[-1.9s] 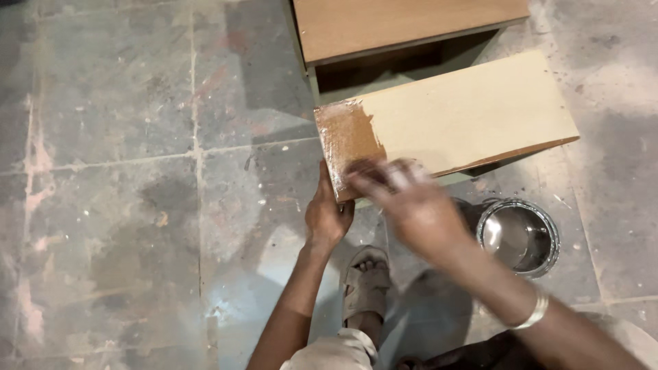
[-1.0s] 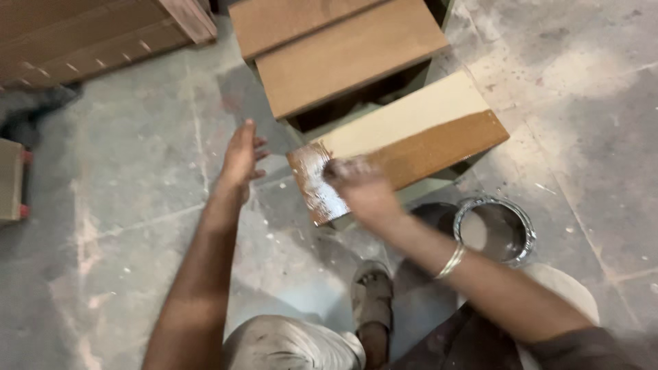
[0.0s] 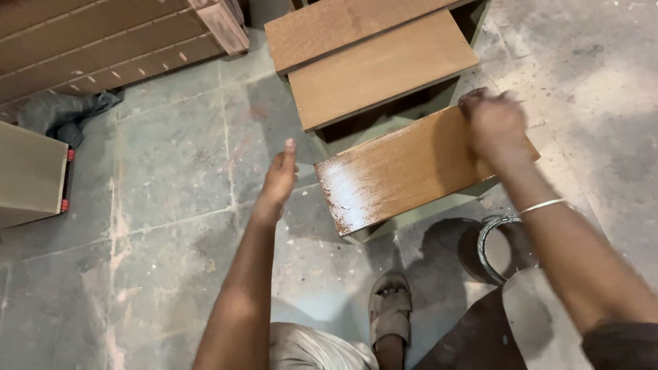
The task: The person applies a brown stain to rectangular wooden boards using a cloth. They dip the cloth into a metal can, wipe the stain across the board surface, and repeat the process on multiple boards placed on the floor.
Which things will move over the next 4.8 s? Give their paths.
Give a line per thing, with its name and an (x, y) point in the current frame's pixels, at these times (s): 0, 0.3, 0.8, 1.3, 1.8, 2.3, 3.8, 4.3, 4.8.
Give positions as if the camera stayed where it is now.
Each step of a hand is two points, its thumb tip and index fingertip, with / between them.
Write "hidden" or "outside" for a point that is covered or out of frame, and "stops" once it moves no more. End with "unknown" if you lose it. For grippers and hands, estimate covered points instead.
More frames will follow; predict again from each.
stain-soaked patterned cloth: (474, 103) (313, 161) (507, 77) (560, 184) (499, 230) (573, 254) (458, 154) (488, 133) (346, 171)
left hand: (288, 142)/(292, 154) (272, 117)/(284, 125) (361, 143)/(338, 135) (371, 145)/(356, 129) (369, 146)/(361, 129) (357, 140)/(348, 127) (346, 130)/(335, 126) (325, 135)/(324, 127) (328, 129)/(326, 120)
right hand: (470, 122)/(464, 110) (313, 179)/(305, 169) (514, 91)/(491, 74) (574, 185)/(563, 164) (503, 240)/(495, 229) (593, 242)/(574, 239) (474, 178)/(452, 154) (496, 143)/(478, 122) (355, 193)/(340, 180)

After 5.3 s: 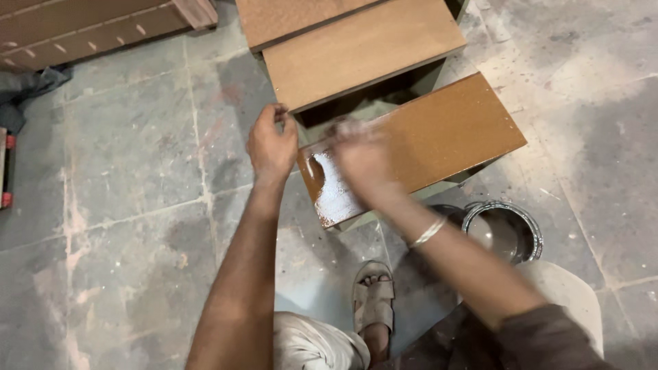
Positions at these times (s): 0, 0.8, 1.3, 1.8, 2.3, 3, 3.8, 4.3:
stain-soaked patterned cloth: (342, 134) (511, 155) (334, 239) (509, 90) (545, 96) (542, 161) (526, 205) (422, 232)
metal can of stain: (501, 234) (501, 234) (501, 234) (501, 234) (501, 234) (501, 234) (490, 225) (407, 242)
wooden drawer with glossy stained front: (411, 148) (411, 148) (411, 148) (411, 148) (411, 148) (391, 123) (379, 108) (379, 108)
left hand: (288, 115)/(284, 109) (308, 133)/(296, 126) (311, 130)/(295, 131) (294, 136)/(277, 130) (377, 238)/(384, 236) (346, 131)/(369, 114) (460, 229)/(441, 205) (385, 242)/(374, 218)
right hand: (343, 148)/(345, 134) (503, 164)/(529, 139) (327, 247)/(340, 227) (512, 103)/(523, 66) (560, 100)/(535, 90) (573, 158)/(531, 144) (533, 194)/(520, 191) (431, 235)/(416, 224)

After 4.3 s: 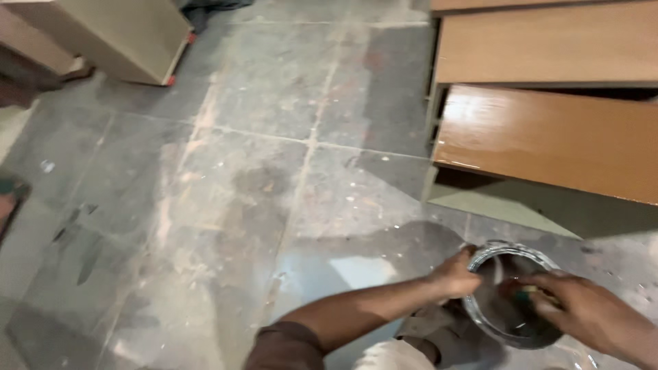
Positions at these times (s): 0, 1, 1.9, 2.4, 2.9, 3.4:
stain-soaked patterned cloth: (526, 295) (288, 152) (293, 58) (292, 29) (304, 24) (333, 29)
metal can of stain: (514, 296) (265, 137) (287, 59) (293, 38) (309, 23) (337, 27)
left hand: (473, 281)/(471, 252) (276, 167)/(269, 149) (287, 79)/(277, 67) (289, 51)/(281, 49) (290, 25)/(289, 36) outside
right hand: (537, 304)/(522, 283) (302, 158)/(295, 160) (294, 59)/(293, 57) (296, 27)/(292, 29) (308, 29)/(309, 31) (337, 36)/(331, 37)

